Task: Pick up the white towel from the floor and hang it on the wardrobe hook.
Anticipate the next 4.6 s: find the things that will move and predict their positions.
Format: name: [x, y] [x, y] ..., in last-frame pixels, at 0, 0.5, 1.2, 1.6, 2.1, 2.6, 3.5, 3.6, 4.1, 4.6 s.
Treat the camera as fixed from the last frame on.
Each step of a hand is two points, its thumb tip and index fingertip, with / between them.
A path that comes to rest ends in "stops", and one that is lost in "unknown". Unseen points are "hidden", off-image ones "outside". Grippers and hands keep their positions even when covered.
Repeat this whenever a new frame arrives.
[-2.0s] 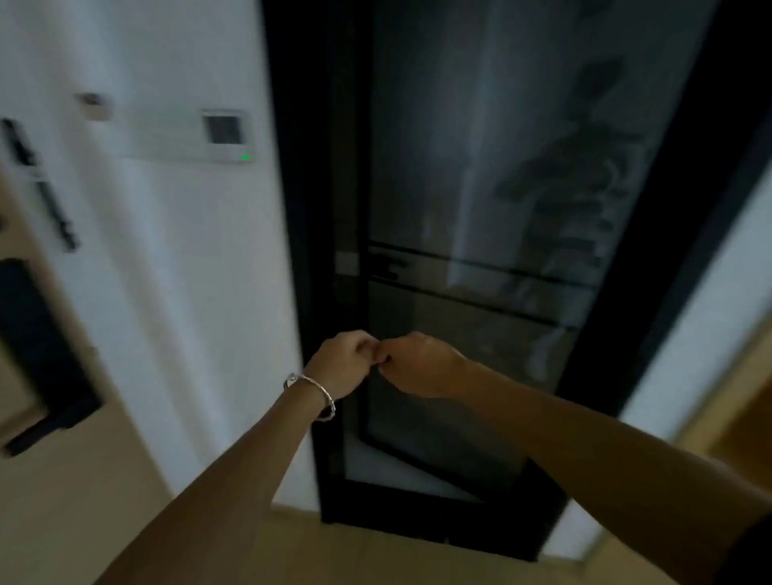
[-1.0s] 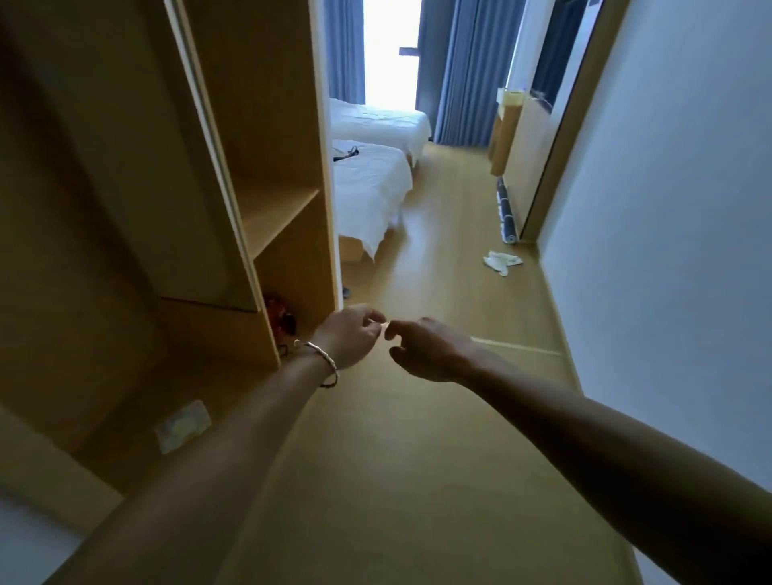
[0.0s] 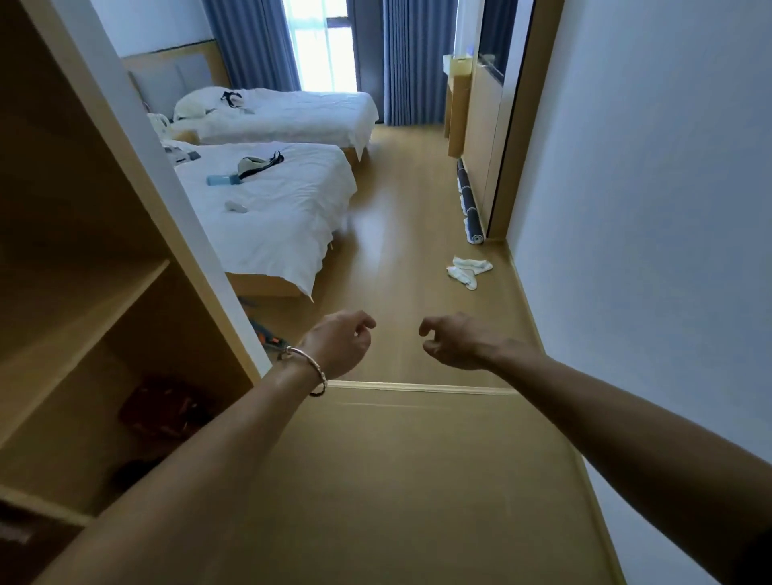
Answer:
white towel with bear logo: [462, 276] [462, 276] [462, 276] [462, 276] [462, 276] [462, 276] [462, 276] [460, 275] [463, 228] [461, 124]
left hand: [366, 332]/[375, 328] [421, 220]/[428, 222] [455, 172]/[459, 175] [467, 159]/[470, 164] [468, 151]/[472, 155] [455, 184]/[458, 188] [453, 265]/[454, 269] [452, 267]/[452, 270] [447, 219]/[445, 220] [440, 115]/[435, 119]
right hand: [426, 337]/[419, 327] [461, 230]/[458, 230] [475, 176]/[472, 179] [488, 153]/[486, 159] [483, 154]/[481, 158] [467, 185]/[464, 190] [461, 268]/[464, 272] [462, 270]/[465, 272] [457, 220]/[454, 224] [459, 111]/[459, 116]

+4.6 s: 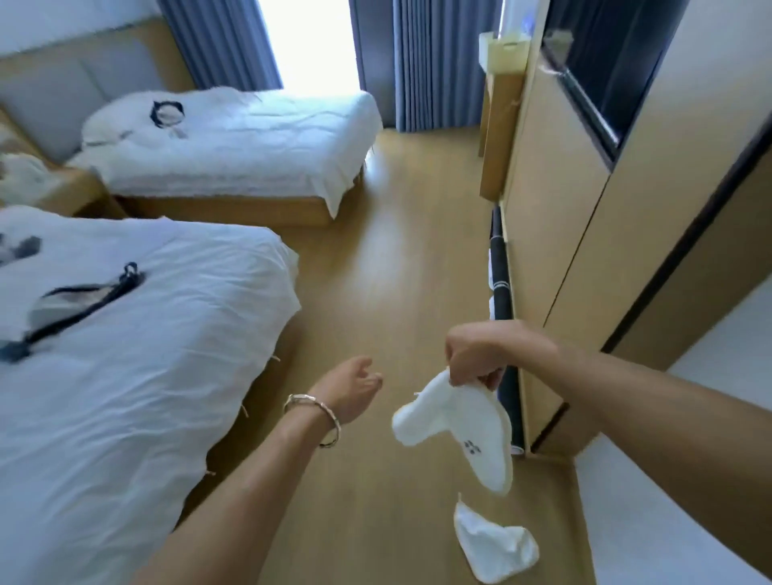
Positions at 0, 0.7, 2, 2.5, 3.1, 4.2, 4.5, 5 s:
white towel with bear logo: [464, 422] [445, 417] hidden hidden hidden hidden hidden hidden
left hand: [381, 371]/[373, 359] [367, 411]/[384, 431] unknown
right hand: [458, 374]/[459, 381] [422, 327]/[402, 357] unknown

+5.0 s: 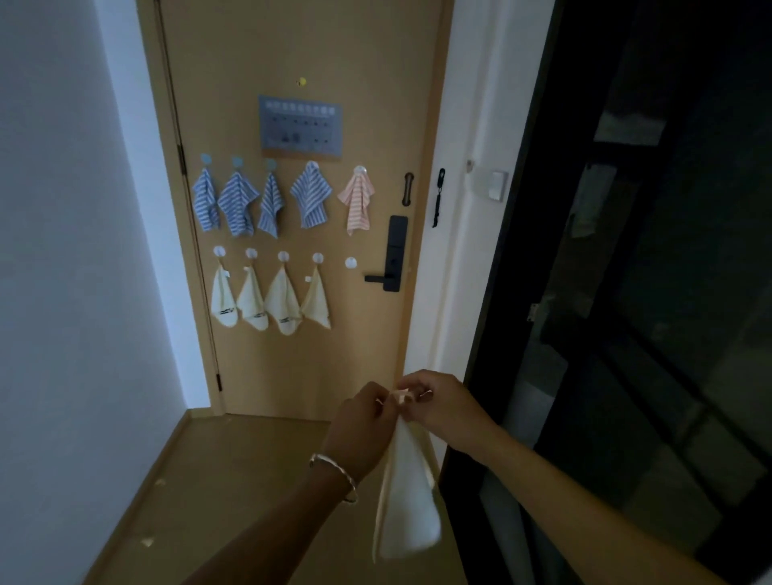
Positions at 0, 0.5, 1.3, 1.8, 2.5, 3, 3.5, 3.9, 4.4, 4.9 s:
white towel with bear logo: [407, 495] [344, 376] [337, 293] [334, 271] [348, 276] [345, 280] [338, 278] [338, 278] hidden hidden
left hand: [394, 393]/[394, 409] [344, 320]/[343, 330] [344, 265]/[340, 274] [341, 257]/[337, 261] [347, 263]/[346, 270] [346, 266]/[345, 273] [353, 269]/[351, 275] [390, 279]/[383, 282] [465, 348]/[462, 353] outside
right hand: [397, 407]/[392, 391] [353, 325]/[355, 334] [344, 268]/[349, 276] [344, 262]/[344, 265] [352, 267]/[352, 266] [353, 268]/[354, 272] [352, 276]/[353, 282] [390, 287]/[390, 295] [466, 367]/[467, 379] outside

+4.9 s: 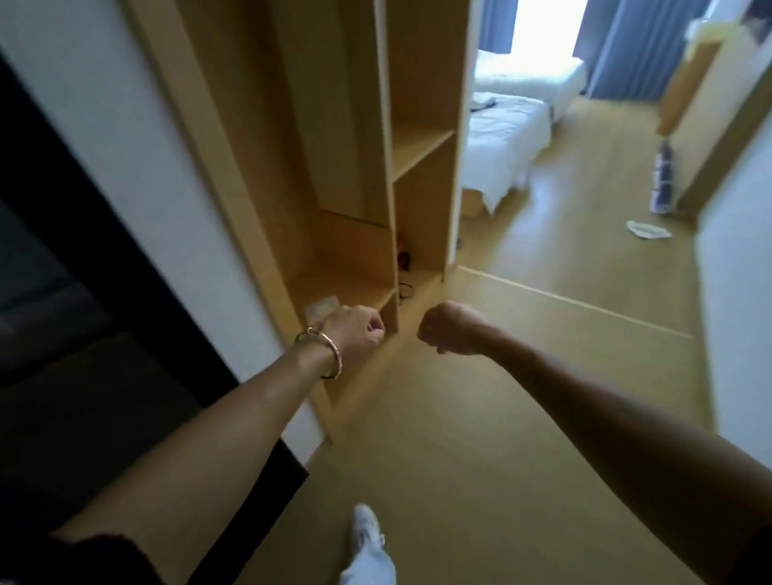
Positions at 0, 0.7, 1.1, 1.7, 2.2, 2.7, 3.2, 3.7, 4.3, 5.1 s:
left hand: [381, 326]/[384, 331] [551, 270]/[553, 277] [674, 221]/[676, 226] [771, 179]/outside [744, 150]/[745, 155] [748, 137]/[748, 141] [757, 123]/[756, 128] [740, 113]/[740, 118] [716, 108]/[716, 113] [693, 136]/[692, 141]
right hand: [421, 330]/[422, 336] [595, 280]/[596, 290] [722, 227]/[718, 239] outside [763, 165]/[760, 176] [752, 146]/[747, 155] [755, 133]/[754, 142] [749, 116]/[744, 124] [727, 107]/[720, 115] [706, 143]/[706, 146]

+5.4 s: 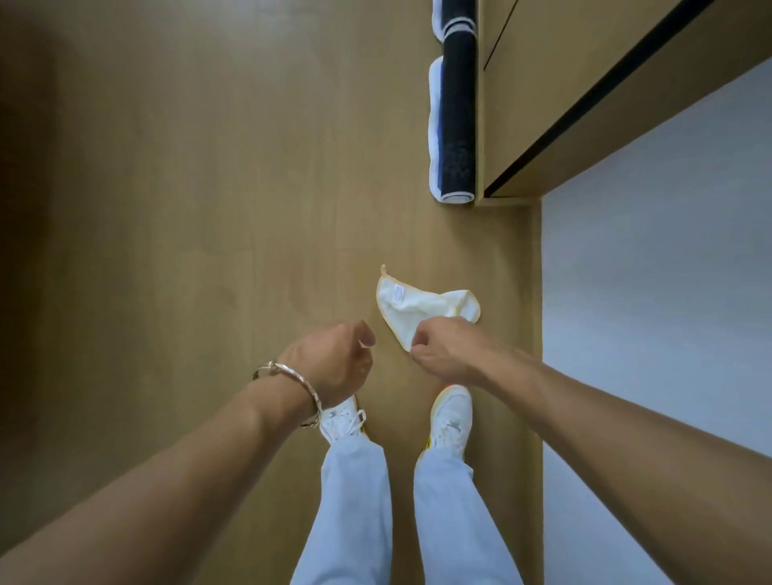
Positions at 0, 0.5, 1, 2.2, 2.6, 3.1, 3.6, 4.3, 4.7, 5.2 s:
white towel with black lettering: [420, 309] [420, 309] [421, 328] [433, 220] hidden hidden hidden hidden hidden hidden
left hand: [363, 341]/[373, 332] [378, 311]/[380, 301] [370, 313]/[369, 300] [419, 138]/[389, 89] unknown
right hand: [425, 347]/[422, 364] [425, 316]/[426, 325] [419, 306]/[418, 304] [474, 194]/[478, 191] unknown

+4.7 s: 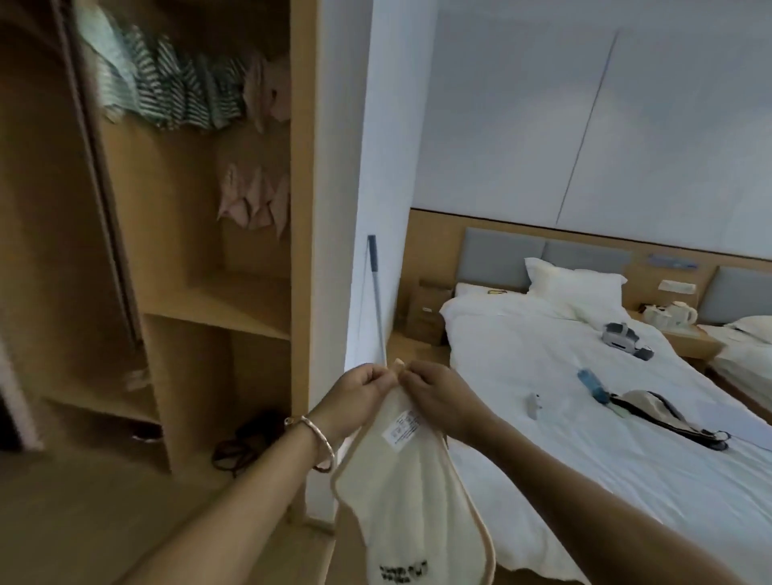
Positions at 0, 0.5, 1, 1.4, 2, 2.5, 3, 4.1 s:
white towel with black lettering: [413, 501] [204, 388] [123, 325] [122, 279] [208, 242] [272, 233] [286, 222] [302, 220]
left hand: [399, 372]/[398, 387] [197, 310]/[199, 320] [113, 274]/[114, 277] [128, 234]/[128, 238] [213, 199]/[216, 201] [272, 200]/[274, 199] [297, 188]/[296, 187] [309, 185]/[312, 188]
right hand: [402, 367]/[400, 396] [203, 308]/[206, 329] [116, 267]/[124, 280] [126, 229]/[134, 241] [219, 199]/[219, 209] [280, 199]/[277, 204] [303, 187]/[300, 194] [312, 180]/[309, 186]

